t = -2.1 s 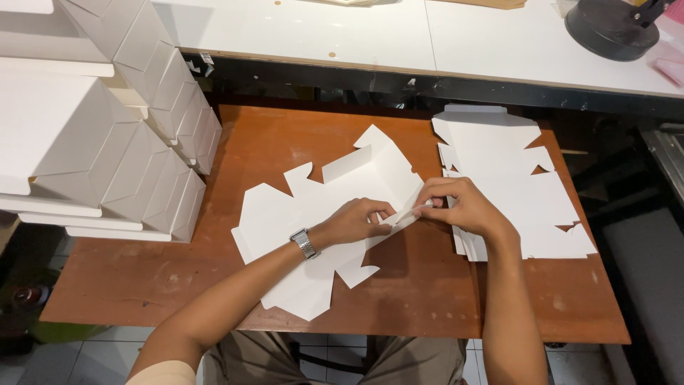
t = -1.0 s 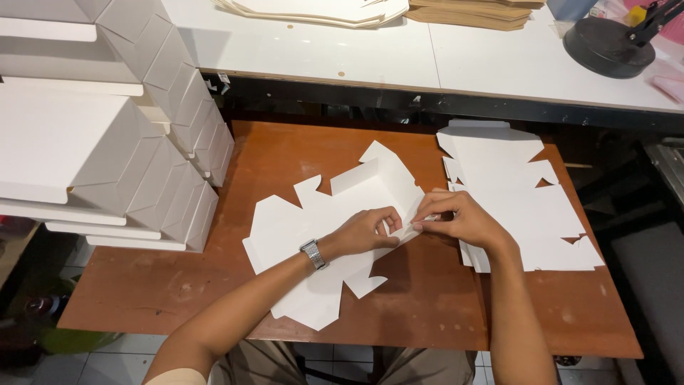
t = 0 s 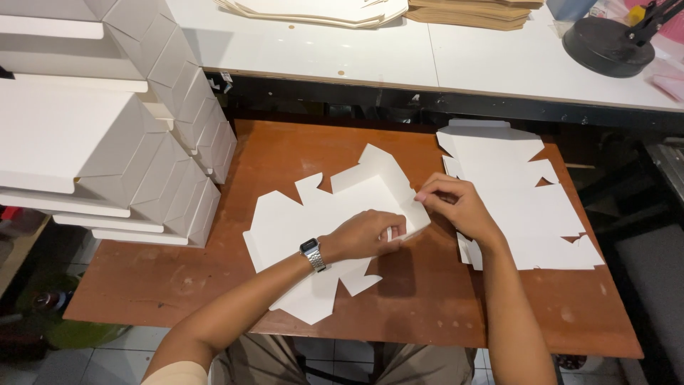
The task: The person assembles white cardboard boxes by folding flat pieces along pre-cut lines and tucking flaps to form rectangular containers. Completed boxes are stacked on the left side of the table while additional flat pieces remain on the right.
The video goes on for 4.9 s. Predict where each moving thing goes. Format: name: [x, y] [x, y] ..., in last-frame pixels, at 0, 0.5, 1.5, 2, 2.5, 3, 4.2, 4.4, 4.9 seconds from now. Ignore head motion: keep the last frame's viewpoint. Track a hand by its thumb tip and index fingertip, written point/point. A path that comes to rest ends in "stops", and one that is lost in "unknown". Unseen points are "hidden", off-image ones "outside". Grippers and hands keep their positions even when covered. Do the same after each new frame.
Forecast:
white folding cardboard box: [338, 225] [354, 256] [349, 261] [346, 261] [348, 261] [345, 260] [344, 260] [343, 259] [326, 235]
left hand: [401, 246]/[399, 239] [389, 211]/[382, 181] [377, 218]/[379, 215] [376, 219]/[378, 217] [377, 218]/[377, 220] [378, 218]/[378, 218] [384, 215]/[390, 204] [384, 215]/[385, 212] [345, 178]/[348, 181]
right hand: [418, 199]/[417, 205] [409, 208]/[409, 203] [406, 210]/[398, 213] [414, 203]/[406, 207] [421, 199]/[412, 206] [405, 200]/[396, 209] [397, 209]/[395, 207] [396, 210]/[396, 208] [402, 243]/[406, 176]

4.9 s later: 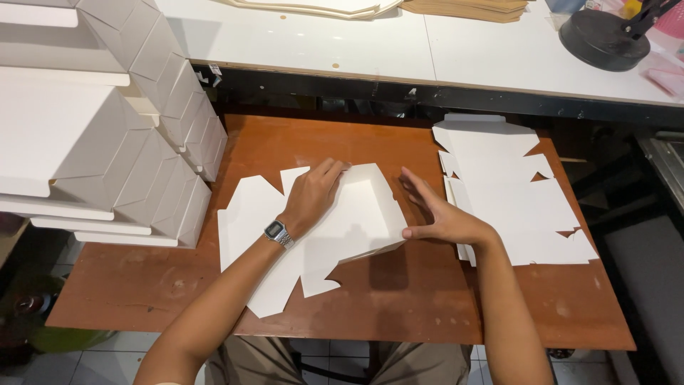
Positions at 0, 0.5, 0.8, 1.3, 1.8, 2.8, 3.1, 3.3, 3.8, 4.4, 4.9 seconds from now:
white folding cardboard box: [321, 233] [321, 232] [317, 231] [342, 232] [350, 231] [356, 224] [354, 221] [359, 218] [344, 192] [347, 192] [355, 188]
left hand: [340, 175]/[343, 177] [342, 175]/[344, 173] [318, 165]/[310, 154] [307, 201]/[306, 200] [294, 219]/[303, 195] [287, 201]/[293, 196] [290, 216]/[280, 208] [307, 226]/[299, 216] [306, 233]/[306, 228] [318, 235]/[324, 229] [333, 238]/[343, 231]
right hand: [399, 241]/[402, 172] [387, 251]/[392, 174] [389, 259]/[389, 175] [415, 184]/[421, 209] [411, 249]/[412, 249] [404, 184]/[402, 178] [397, 186]/[394, 187] [372, 236]/[377, 236] [364, 266]/[351, 250] [375, 233]/[371, 237] [353, 229]/[361, 232]

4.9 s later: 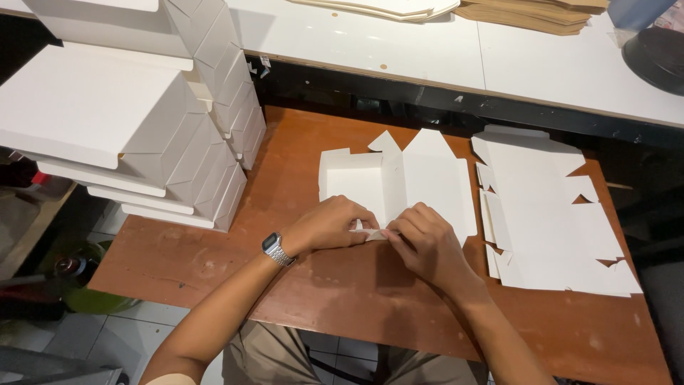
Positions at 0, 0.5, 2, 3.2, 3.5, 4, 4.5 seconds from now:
white folding cardboard box: [390, 190] [392, 192] [389, 193] [376, 204] [382, 186] [380, 192] [373, 174]
left hand: [363, 238]/[373, 232] [356, 238]/[373, 231] [360, 231]/[368, 231] [351, 179]/[356, 180] [350, 197]/[364, 200] [353, 235]/[360, 226] [385, 199]/[380, 188]
right hand: [384, 231]/[391, 235] [390, 229]/[399, 233] [376, 233]/[382, 241] [405, 244]/[403, 236] [418, 231]/[424, 205] [438, 195]/[431, 191] [470, 194]/[456, 201]

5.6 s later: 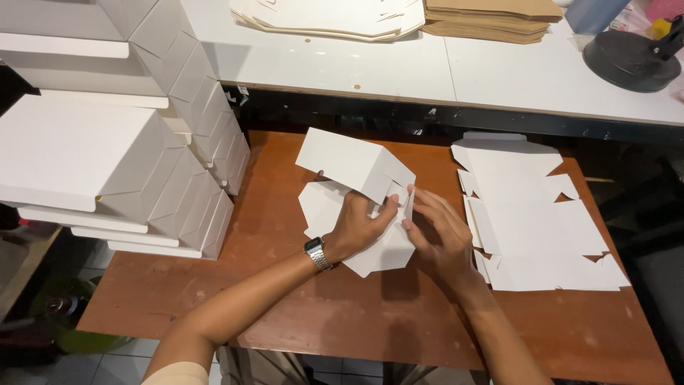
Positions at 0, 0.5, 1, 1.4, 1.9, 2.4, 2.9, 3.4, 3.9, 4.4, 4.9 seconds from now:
white folding cardboard box: [358, 192] [362, 184] [367, 183] [367, 181] [367, 186] [369, 193] [368, 193] [370, 209] [390, 198] [389, 205] [377, 204]
left hand: [402, 194]/[394, 202] [390, 197]/[388, 194] [385, 199]/[381, 187] [387, 204]/[383, 196] [394, 199]/[396, 197] [398, 198]/[397, 205] [400, 207]/[395, 214] [406, 235]/[394, 229] [345, 235]/[353, 232] [328, 182]/[334, 173] [339, 193]/[329, 163]
right hand: [404, 214]/[411, 205] [392, 222]/[402, 198] [396, 219]/[400, 197] [399, 222]/[398, 204] [400, 223]/[401, 204] [400, 227]/[407, 211] [404, 221]/[410, 208] [461, 198]/[439, 214] [432, 195]/[454, 175] [448, 188]/[445, 185] [430, 198]/[431, 173]

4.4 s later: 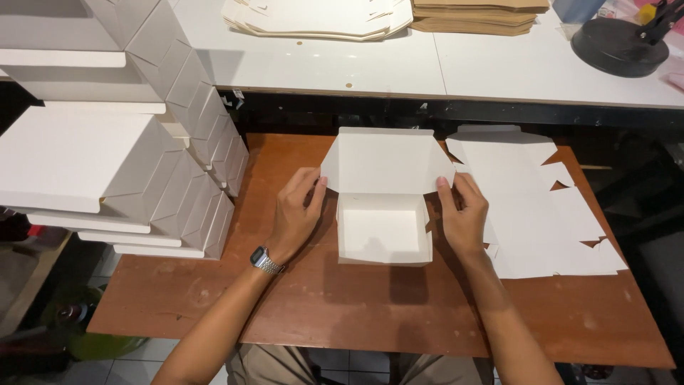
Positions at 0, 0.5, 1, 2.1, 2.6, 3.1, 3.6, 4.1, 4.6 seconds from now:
white folding cardboard box: [385, 200] [373, 199] [367, 204] [372, 198] [372, 198] [367, 193] stops
left hand: [324, 179]/[329, 171] [335, 189]/[324, 161] [313, 178]/[320, 172] [329, 186]/[336, 179] [333, 189]/[333, 183] [326, 200]/[329, 174] [348, 231]/[344, 181] [354, 222]/[345, 178] [348, 217]/[348, 180]
right hand: [443, 181]/[440, 178] [424, 190]/[424, 167] [431, 189]/[422, 180] [419, 196]/[414, 179] [418, 206]/[411, 186] [417, 218]/[400, 185] [391, 243]/[400, 193] [386, 225]/[400, 193] [392, 222]/[401, 195]

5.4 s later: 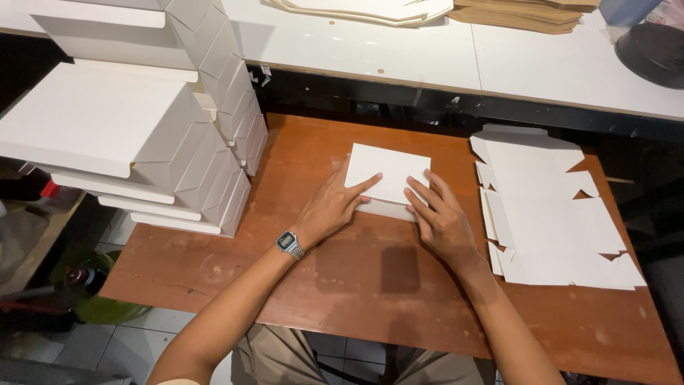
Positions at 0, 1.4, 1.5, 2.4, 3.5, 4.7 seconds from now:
white folding cardboard box: [388, 181] [413, 199] [412, 201] [374, 209] [405, 200] [375, 161]
left hand: [371, 197]/[385, 174] [402, 243]/[383, 186] [402, 248]/[387, 191] [348, 157]/[372, 175] [391, 225]/[390, 170] [374, 190]/[345, 153]
right hand: [405, 207]/[400, 191] [433, 213]/[465, 157] [405, 239]/[428, 179] [373, 290]/[359, 218] [409, 213]/[419, 184] [398, 222]/[431, 163]

